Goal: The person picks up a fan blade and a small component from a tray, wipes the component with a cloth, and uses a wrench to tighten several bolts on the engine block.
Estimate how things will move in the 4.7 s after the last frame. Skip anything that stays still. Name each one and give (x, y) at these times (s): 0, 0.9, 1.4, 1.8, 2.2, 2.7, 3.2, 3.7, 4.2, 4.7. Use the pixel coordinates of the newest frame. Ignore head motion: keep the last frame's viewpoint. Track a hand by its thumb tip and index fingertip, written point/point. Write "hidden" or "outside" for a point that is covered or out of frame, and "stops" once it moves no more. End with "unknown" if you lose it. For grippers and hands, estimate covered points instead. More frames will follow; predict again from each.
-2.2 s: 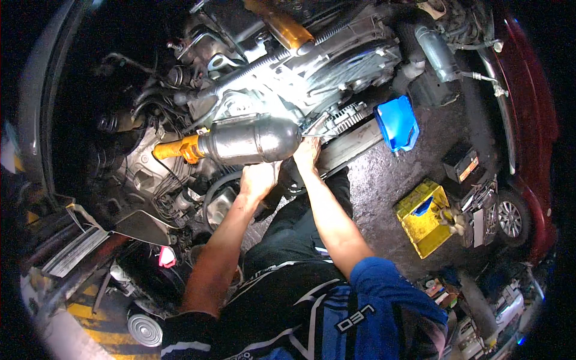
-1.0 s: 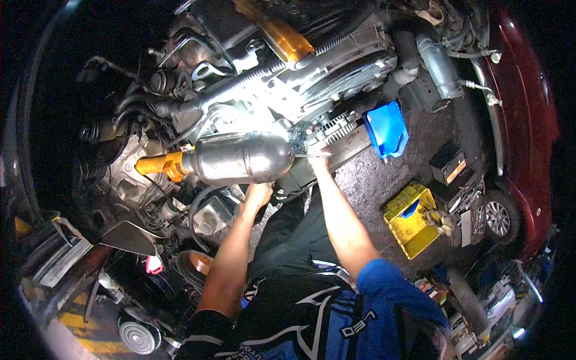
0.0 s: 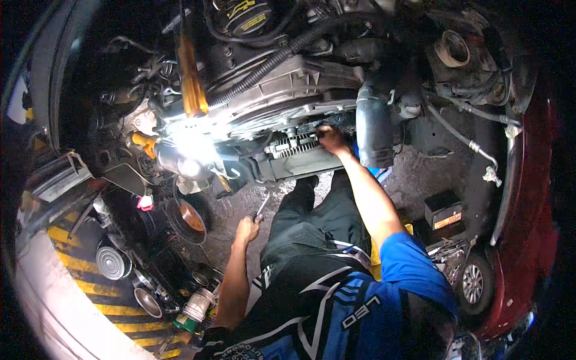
large silver combination wrench: (261, 208) (286, 198) (291, 192) (305, 185) (309, 180) (334, 146) (332, 137) (346, 143) (346, 138) (353, 124)
left hand: (262, 215)/(252, 223) (287, 205)/(278, 214) (288, 201)/(284, 207) (302, 198)/(296, 199) (307, 193)/(301, 197) (332, 160)/(330, 155) (332, 151)/(330, 152) (332, 141)/(329, 134) (332, 132)/(326, 128) (337, 132)/(331, 127)
right hand: (319, 130)/(317, 124) (332, 128)/(330, 125) (330, 125)/(330, 121) (330, 127)/(329, 122) (330, 127)/(329, 121) (346, 117)/(331, 123) (329, 117)/(329, 122) (336, 118)/(330, 119) (342, 125)/(337, 123) (351, 120)/(357, 119)

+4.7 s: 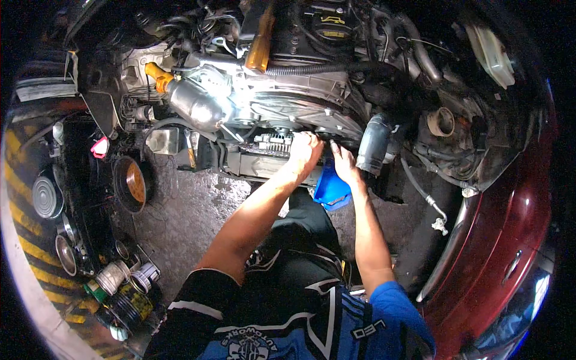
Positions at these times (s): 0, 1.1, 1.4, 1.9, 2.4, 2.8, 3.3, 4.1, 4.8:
large silver combination wrench: (332, 149) (335, 149) (338, 151) (338, 151) (336, 153) (328, 148) (339, 169) (319, 190) (276, 177)
left hand: (318, 150)/(314, 144) (318, 148)/(319, 134) (323, 151)/(322, 139) (321, 154)/(320, 142) (323, 152)/(317, 140) (309, 145)/(309, 130) (303, 148)/(303, 130) (290, 152)/(292, 142) (293, 211)/(307, 199)
right hand: (333, 145)/(336, 147) (335, 149)/(338, 147) (340, 153)/(344, 154) (344, 157)/(348, 154) (343, 159)/(348, 156) (330, 150)/(336, 151) (342, 175)/(346, 175) (322, 199)/(324, 197) (281, 187)/(282, 184)

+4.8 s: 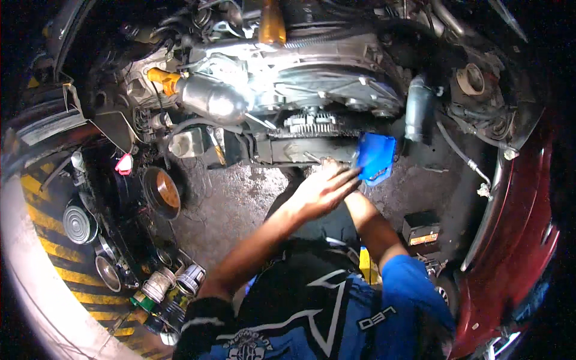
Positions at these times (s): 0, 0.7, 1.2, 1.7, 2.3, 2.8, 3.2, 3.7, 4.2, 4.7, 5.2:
slim silver wrench: hidden (237, 194) (326, 165) (347, 119) (335, 114) (334, 115) (337, 113) (338, 115) (337, 113) (335, 114) (343, 114)
left hand: (341, 194)/(356, 179) (240, 196)/(241, 190) (313, 195)/(327, 181) (285, 192)/(280, 177) (275, 217)/(268, 214) (273, 210)/(266, 209) (274, 212)/(268, 207) (273, 209)/(268, 205) (274, 210)/(268, 208) (275, 209)/(269, 207) (277, 207)/(271, 202)
right hand: (320, 168)/(321, 165) (316, 155)/(314, 146) (328, 170)/(320, 164) (356, 125)/(354, 116) (345, 130)/(332, 115) (346, 128)/(340, 115) (351, 123)/(344, 115) (351, 119)/(349, 111) (354, 118)/(350, 114) (345, 121)/(342, 116) (361, 120)/(359, 116)

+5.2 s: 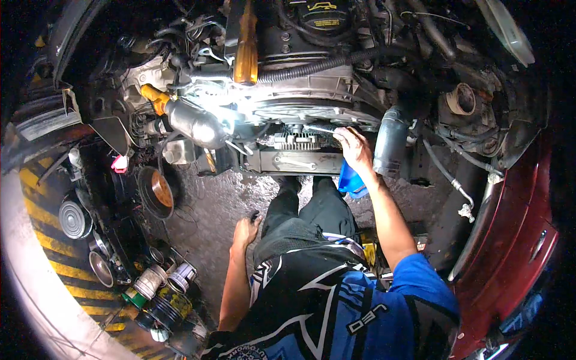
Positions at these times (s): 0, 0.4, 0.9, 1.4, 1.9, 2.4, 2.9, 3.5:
large silver combination wrench: (297, 164) (297, 164) (297, 164) (297, 164) (297, 164) (297, 164) (297, 164) (313, 174)
slim silver wrench: (323, 130) (323, 132) (322, 129) (314, 131) (310, 127) (284, 132) (299, 142) (323, 186)
left hand: (261, 217)/(256, 212) (260, 214)/(256, 211) (263, 214)/(258, 209) (263, 214)/(256, 212) (264, 214)/(260, 210) (259, 213)/(256, 211) (258, 174)/(255, 159) (284, 195)/(284, 186)
right hand: (341, 136)/(339, 132) (338, 137)/(335, 134) (338, 137)/(333, 130) (328, 140)/(329, 139) (326, 132)/(324, 128) (300, 136)/(295, 131) (308, 156)/(306, 150) (326, 180)/(325, 181)

